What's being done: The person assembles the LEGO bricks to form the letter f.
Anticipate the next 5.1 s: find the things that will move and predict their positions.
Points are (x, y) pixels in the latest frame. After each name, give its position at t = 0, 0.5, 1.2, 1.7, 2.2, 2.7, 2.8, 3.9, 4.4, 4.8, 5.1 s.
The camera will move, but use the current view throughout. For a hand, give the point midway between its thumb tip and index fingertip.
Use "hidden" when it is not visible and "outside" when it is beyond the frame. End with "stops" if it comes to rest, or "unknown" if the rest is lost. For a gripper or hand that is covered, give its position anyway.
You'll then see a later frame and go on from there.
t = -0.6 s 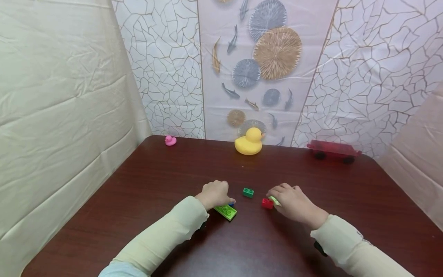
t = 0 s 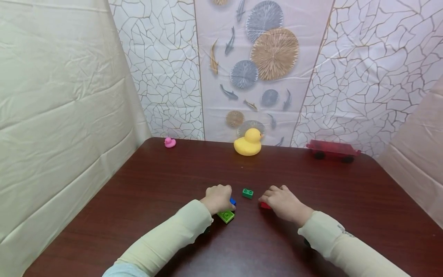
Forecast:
blue LEGO brick: (233, 202) (235, 203) (237, 207) (239, 207) (243, 212) (244, 214) (243, 214) (240, 211) (240, 212) (221, 197) (205, 193)
red LEGO brick: (264, 205) (264, 208) (262, 211) (252, 207) (247, 203) (244, 202) (244, 202) (242, 202) (242, 202) (223, 188) (206, 184)
left hand: (237, 203) (238, 204) (236, 205) (240, 205) (245, 210) (245, 211) (244, 211) (242, 210) (247, 207) (227, 194) (211, 188)
right hand: (269, 202) (269, 208) (265, 212) (255, 208) (248, 205) (248, 207) (248, 206) (244, 207) (255, 204) (248, 211) (237, 213)

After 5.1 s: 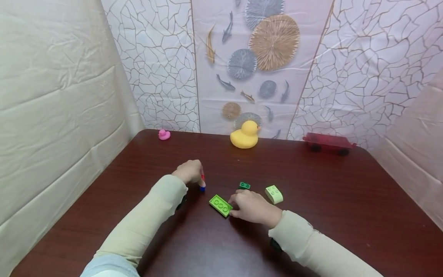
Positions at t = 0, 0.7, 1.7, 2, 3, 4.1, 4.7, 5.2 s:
blue LEGO brick: (202, 189) (210, 200) (234, 207) stops
red LEGO brick: (203, 179) (211, 189) (236, 197) (236, 197) (238, 204) (238, 205) hidden hidden
flat lime green LEGO plate: (221, 205) (235, 203) (251, 204) (249, 198) (244, 195) stops
left hand: (208, 183) (215, 193) (240, 201) stops
right hand: (235, 209) (248, 209) (259, 208) (256, 201) (250, 197) (247, 200) (249, 181) (251, 191)

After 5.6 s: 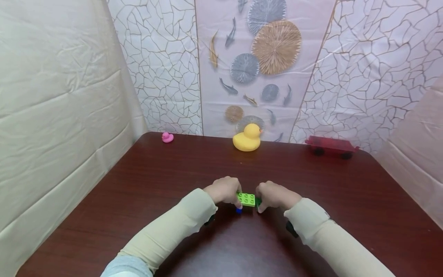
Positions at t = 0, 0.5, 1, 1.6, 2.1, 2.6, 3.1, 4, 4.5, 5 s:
dark green LEGO brick: (258, 201) (260, 206) (262, 193) (244, 192) (242, 192) (241, 192) stops
right hand: (261, 206) (263, 209) (262, 198) (246, 195) (243, 196) (243, 197) (244, 198) (243, 197) (245, 199) (270, 188)

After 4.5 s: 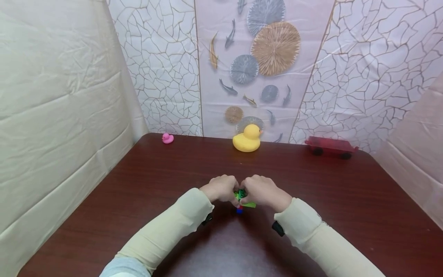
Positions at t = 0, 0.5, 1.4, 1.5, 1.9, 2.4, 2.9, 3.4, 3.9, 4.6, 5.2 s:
pale green curved LEGO brick: (277, 201) (277, 201) (277, 201) (276, 197) (273, 195) (267, 190) (262, 188) (258, 188) (253, 190) (248, 190) (245, 190)
right hand: (245, 199) (270, 188) (277, 195) (277, 196) (277, 196) (270, 191) (264, 189) (260, 189) (254, 190) (249, 191) (247, 193)

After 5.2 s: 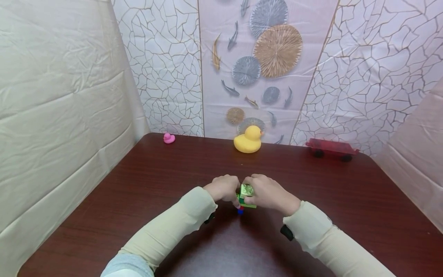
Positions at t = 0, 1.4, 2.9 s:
red LEGO brick: (242, 209) (241, 208) (248, 202)
flat lime green LEGO plate: (247, 204) (248, 203) (253, 195)
dark green LEGO brick: (242, 199) (242, 199) (250, 188)
pale green curved LEGO brick: (247, 190) (246, 191) (256, 184)
right hand: (248, 194) (248, 194) (263, 196)

